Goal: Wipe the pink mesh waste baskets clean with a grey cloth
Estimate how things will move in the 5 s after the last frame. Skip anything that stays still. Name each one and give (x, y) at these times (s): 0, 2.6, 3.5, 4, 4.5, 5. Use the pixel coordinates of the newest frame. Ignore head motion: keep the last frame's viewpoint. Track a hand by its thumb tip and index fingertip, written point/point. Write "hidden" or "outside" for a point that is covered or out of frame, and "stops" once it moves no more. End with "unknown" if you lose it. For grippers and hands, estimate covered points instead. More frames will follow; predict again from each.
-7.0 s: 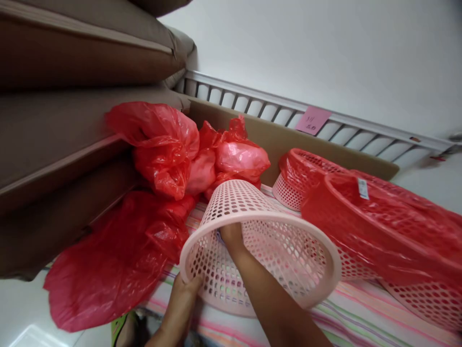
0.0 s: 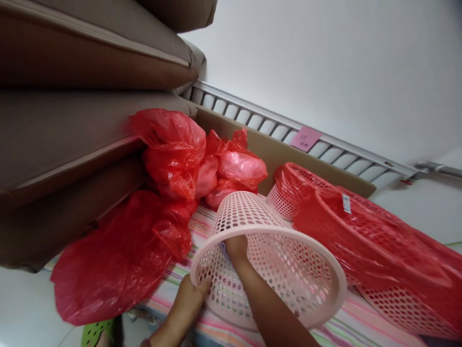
pink mesh waste basket without liner: (263, 260) (246, 247) (259, 253) (251, 254) (250, 247) (249, 256)
grey cloth with purple trim: (224, 248) (217, 231) (211, 264) (206, 290) stops
left hand: (209, 276)/(213, 267) (196, 253)/(198, 254) (208, 263)/(211, 256) (199, 254)/(202, 250) stops
right hand: (230, 232)/(228, 228) (225, 225)/(222, 219) unknown

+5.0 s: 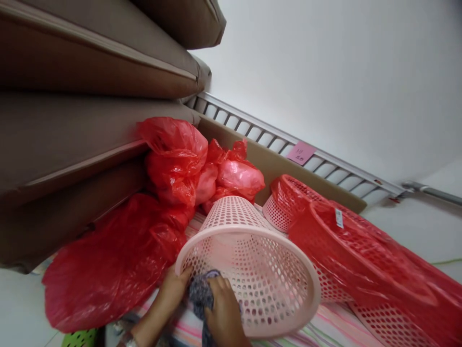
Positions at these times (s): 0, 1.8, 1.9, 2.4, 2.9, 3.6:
pink mesh waste basket without liner: (245, 266) (243, 252) (243, 254) (264, 276) (255, 261) (251, 260)
grey cloth with purple trim: (201, 299) (213, 239) (210, 246) (214, 279) (220, 242) (212, 258)
left hand: (195, 263)/(197, 257) (193, 255)/(193, 245) (194, 255)/(193, 247) (209, 279)/(208, 259) (207, 272)/(205, 256) (197, 264)/(200, 256)
right hand: (215, 300)/(208, 272) (220, 233)/(217, 225) (217, 248)/(214, 239) (224, 276)/(220, 260) (227, 236)/(224, 230) (220, 262)/(216, 249)

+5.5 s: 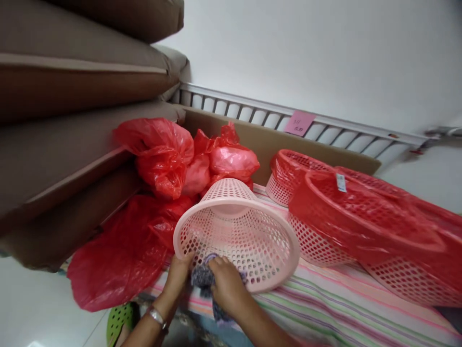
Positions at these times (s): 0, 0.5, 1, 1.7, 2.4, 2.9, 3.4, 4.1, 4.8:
grey cloth with purple trim: (205, 280) (272, 339) outside outside outside outside outside (238, 260) (221, 241)
left hand: (195, 248)/(194, 237) (213, 335)/(207, 304) outside/(235, 310) (218, 327)/(210, 303) outside outside outside (189, 288)/(180, 270) (191, 239)/(193, 237)
right hand: (214, 276)/(207, 265) (248, 327)/(234, 292) (300, 319)/(264, 324) unknown

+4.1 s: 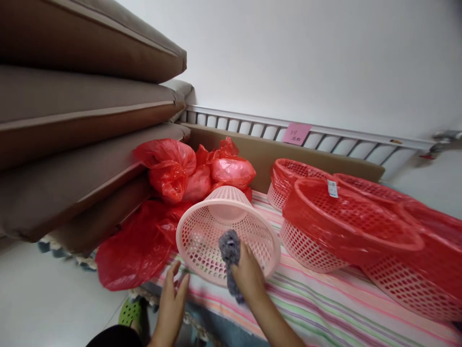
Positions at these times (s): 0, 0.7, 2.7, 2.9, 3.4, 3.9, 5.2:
grey cloth with purple trim: (230, 256) (219, 243) (217, 237) (212, 249) (209, 262) hidden (216, 246)
left hand: (187, 275)/(181, 263) (191, 238)/(193, 237) (194, 246)/(201, 243) (194, 247)/(201, 244) (187, 245)/(193, 248) (193, 252)/(199, 241) (189, 247)/(195, 246)
right hand: (230, 261)/(232, 242) (218, 243)/(221, 238) (215, 216)/(214, 216) (210, 237)/(212, 229) (214, 263)/(212, 249) unknown

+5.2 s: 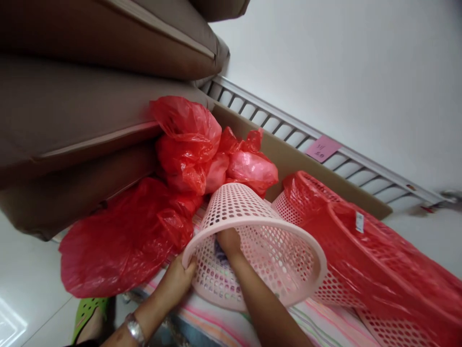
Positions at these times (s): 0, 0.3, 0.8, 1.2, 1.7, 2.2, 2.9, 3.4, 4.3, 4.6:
grey cloth with purple trim: (219, 251) (206, 287) (214, 262) (219, 247) (208, 259) (209, 255) (210, 251) (211, 253) (209, 256) (209, 257)
left hand: (196, 252)/(201, 250) (197, 260)/(201, 267) (205, 265)/(209, 263) (194, 254)/(200, 255) (194, 258)/(202, 253) (196, 254)/(199, 244) (192, 255)/(200, 255) (197, 257)/(205, 249) stops
right hand: (220, 229)/(219, 222) (218, 303)/(213, 269) unknown

